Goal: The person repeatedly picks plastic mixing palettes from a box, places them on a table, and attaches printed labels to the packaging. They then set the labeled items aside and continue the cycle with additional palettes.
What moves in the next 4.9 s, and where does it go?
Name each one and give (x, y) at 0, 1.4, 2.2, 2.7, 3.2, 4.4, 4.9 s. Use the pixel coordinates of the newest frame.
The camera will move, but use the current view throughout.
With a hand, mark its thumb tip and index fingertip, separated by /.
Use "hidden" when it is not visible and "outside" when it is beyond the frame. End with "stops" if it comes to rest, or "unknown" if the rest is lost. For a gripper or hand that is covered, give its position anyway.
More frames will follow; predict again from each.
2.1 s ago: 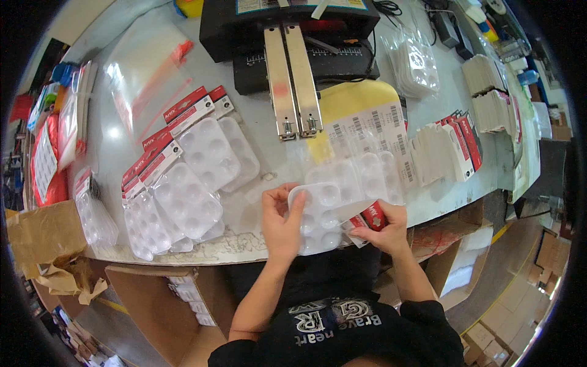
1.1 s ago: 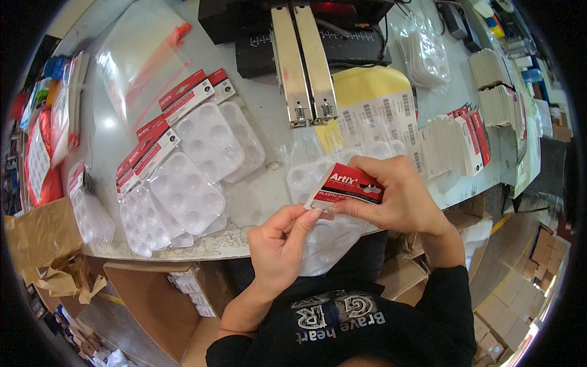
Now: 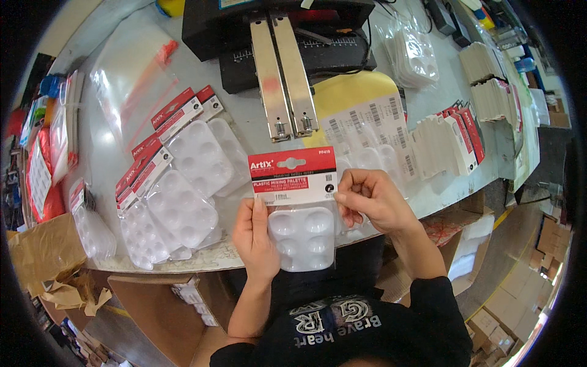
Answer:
bagged white mixing palette: (302, 239) (168, 226) (168, 226) (168, 226) (168, 226) (168, 226) hidden
red and white Artix header card: (293, 176) (140, 186) (140, 186) (140, 186) (140, 186) (140, 186) hidden
bagged white mixing palette: (299, 195) (299, 195) (321, 252) (317, 258) (299, 245) (295, 189) (179, 222)
red and white Artix header card: hidden (465, 134) (348, 201) (328, 210) (293, 186) (277, 129) (154, 165)
left hand: (255, 203)/(271, 207) (182, 189)/(167, 185) (297, 229)/(295, 213) (303, 231)/(306, 225) (258, 213)/(272, 215) (250, 153)/(260, 170) (150, 181)/(142, 183)
right hand: (338, 199)/(342, 204) (459, 125)/(475, 108) (343, 215)/(347, 175) (322, 227)/(333, 205) (343, 205)/(341, 201) (326, 143)/(322, 150) (444, 122)/(464, 105)

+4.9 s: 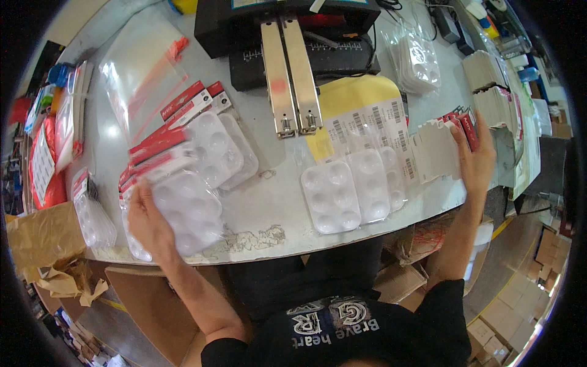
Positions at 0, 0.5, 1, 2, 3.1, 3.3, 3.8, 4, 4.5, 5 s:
bagged white mixing palette: (182, 213) (166, 204) (166, 204) (166, 204) (166, 204) (166, 204) hidden hidden hidden hidden
red and white Artix header card: (160, 156) (136, 168) (136, 168) (136, 168) (136, 168) (136, 168) hidden hidden hidden hidden
bagged white mixing palette: (330, 196) (330, 196) (330, 196) (324, 253) (298, 198) (297, 188) (148, 210) stops
red and white Artix header card: (468, 133) (472, 134) (350, 195) (337, 207) (284, 135) (282, 126) (132, 166) stops
bagged white mixing palette: (369, 186) (369, 186) (369, 186) (369, 186) (369, 186) (369, 186) (369, 186) (369, 186) (325, 238) (320, 255)
red and white Artix header card: hidden hidden hidden hidden hidden hidden (475, 140) (471, 138) (391, 192) (338, 203)
left hand: (156, 171)/(148, 173) (320, 175)/(298, 171) (309, 188)/(280, 174) (315, 224)/(319, 223) (258, 160)/(267, 173) (255, 144)/(264, 157) (231, 177)/(206, 174) (318, 177)/(298, 174) (313, 216)/(317, 204) (303, 222)/(308, 221)
right hand: (444, 126)/(464, 111) (451, 137)/(471, 119) (339, 182)/(354, 169) (334, 221)/(343, 195) (327, 154)/(324, 161) (325, 138)/(320, 147) (463, 143)/(479, 125) (451, 149)/(474, 123) (384, 210)/(395, 166) (332, 209)/(344, 195)

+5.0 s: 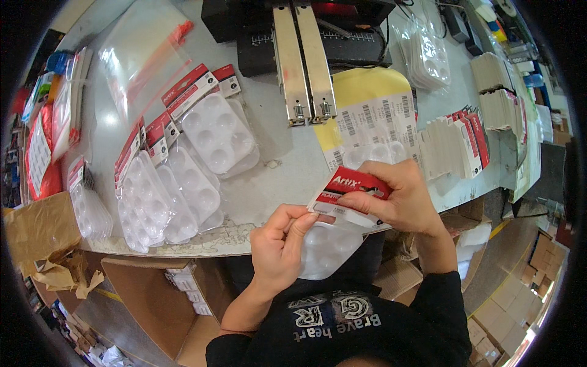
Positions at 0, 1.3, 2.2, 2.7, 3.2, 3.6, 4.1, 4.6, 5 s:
bagged white mixing palette: (327, 250) (305, 174) (170, 185) stops
red and white Artix header card: (349, 196) (290, 115) (140, 142) stops
bagged white mixing palette: (381, 179) (381, 179) (381, 179) (381, 179) (324, 243) (324, 245) (308, 231) (304, 230) (307, 216)
red and white Artix header card: hidden hidden (474, 138) (384, 176) (371, 182) (345, 195) (309, 172) (300, 166) (300, 152)
left hand: (310, 215)/(316, 214) (262, 130)/(270, 145) (351, 158)/(333, 151) (338, 180)/(320, 161) (311, 210)/(320, 203) (310, 212)/(313, 210) (273, 198)/(280, 194) (263, 192)/(271, 187) (265, 175)/(276, 184)
right hand: (342, 203)/(354, 188) (335, 128)/(333, 135) (460, 141)/(480, 125) (375, 183)/(383, 172) (362, 201)/(369, 160) (340, 214)/(343, 186) (348, 193)/(350, 187) (348, 191)/(343, 191) (343, 173)/(339, 175)

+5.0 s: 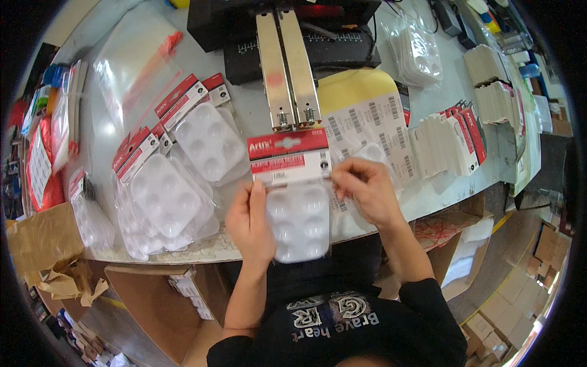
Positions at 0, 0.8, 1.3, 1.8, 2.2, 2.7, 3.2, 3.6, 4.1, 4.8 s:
bagged white mixing palette: (298, 221) (299, 201) (283, 213) (145, 208) (145, 208) (145, 208) (145, 208) (145, 208) (145, 208) hidden
red and white Artix header card: (290, 157) (288, 136) (277, 142) (139, 148) (139, 148) (139, 148) (139, 148) (139, 148) (139, 148) hidden
bagged white mixing palette: (371, 161) (371, 161) (371, 161) (351, 205) (320, 226) (329, 231) (330, 253) (311, 240) (302, 226) (194, 215)
red and white Artix header card: hidden hidden hidden hidden (465, 126) (403, 197) (344, 204) (308, 180) (292, 165) (160, 151)
left hand: (255, 182)/(268, 190) (255, 153)/(263, 172) (227, 167)/(230, 176) (315, 201)/(309, 196) (303, 197)/(307, 187) (314, 207)/(321, 198) (315, 221)/(318, 219) (270, 201)/(280, 200) (258, 182)/(271, 190) (148, 177)/(163, 181)
right hand: (333, 176)/(330, 179) (332, 151)/(327, 152) (367, 138)/(369, 131) (354, 217)/(359, 201) (448, 139)/(475, 113) (398, 189)/(411, 160) (334, 218)/(346, 195) (347, 199)/(346, 196) (335, 177)/(336, 185) (437, 57)/(443, 57)

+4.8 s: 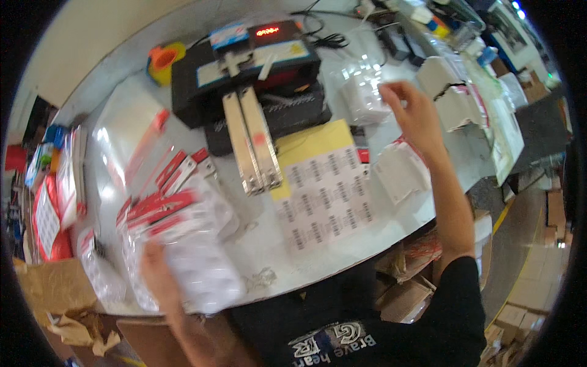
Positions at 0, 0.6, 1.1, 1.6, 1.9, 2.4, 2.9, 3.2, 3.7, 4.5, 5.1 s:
bagged white mixing palette: (197, 266) (156, 257) stops
red and white Artix header card: (163, 216) (145, 212) (145, 212) (145, 212) (145, 212) (145, 212) (145, 212) (145, 212) (145, 212) hidden hidden
stack of bagged white palettes: (367, 95) (369, 79) (295, 266) stops
bagged white mixing palette: hidden hidden hidden (301, 265) (300, 268) (302, 280) (286, 280) (285, 276) (276, 234) (181, 222) (181, 222)
red and white Artix header card: hidden hidden hidden (414, 148) (412, 153) (299, 237) (279, 230) (275, 226) (255, 181) (153, 194) (153, 194)
left hand: (156, 237)/(169, 240) (133, 256)/(132, 254) (299, 253)/(267, 242) (276, 241)/(264, 242) (272, 245)/(271, 244) (286, 262)/(290, 254) (255, 255)/(263, 252) (248, 251)/(260, 251) (235, 202)/(245, 214) (226, 243)/(219, 238) (272, 245)/(272, 248)
right hand: (375, 94)/(384, 91) (365, 89)/(374, 84) (328, 269)/(332, 233) (417, 160)/(434, 133) (415, 159)/(432, 138) (310, 250)/(315, 231) (314, 242)/(319, 234) (316, 240)/(317, 245) (294, 186)/(295, 193) (420, 152)/(432, 130) (415, 149)/(432, 133)

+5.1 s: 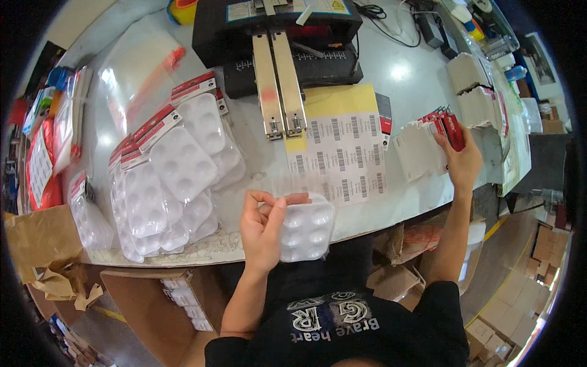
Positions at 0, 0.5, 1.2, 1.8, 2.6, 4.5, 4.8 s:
bagged white mixing palette: (305, 229) (305, 258) (312, 250) (290, 235) (286, 187) (166, 193) (166, 193)
red and white Artix header card: (452, 133) (334, 188) (320, 201) (286, 179) (274, 129) (138, 157) (138, 157)
bagged white mixing palette: hidden hidden hidden hidden (302, 226) (317, 249) (292, 240)
red and white Artix header card: hidden hidden hidden hidden hidden (324, 202) (292, 185)
left hand: (281, 199)/(280, 203) (291, 228)/(296, 224) (291, 220)/(293, 220) (253, 200)/(264, 201) (259, 156)/(259, 162) (295, 218)/(299, 217) (261, 207)/(267, 203)
right hand: (438, 133)/(456, 122) (333, 202)/(339, 167) (320, 207)/(330, 187) (326, 196)/(325, 203) (312, 142)/(309, 149) (320, 215)/(330, 191) (328, 196)/(334, 191)

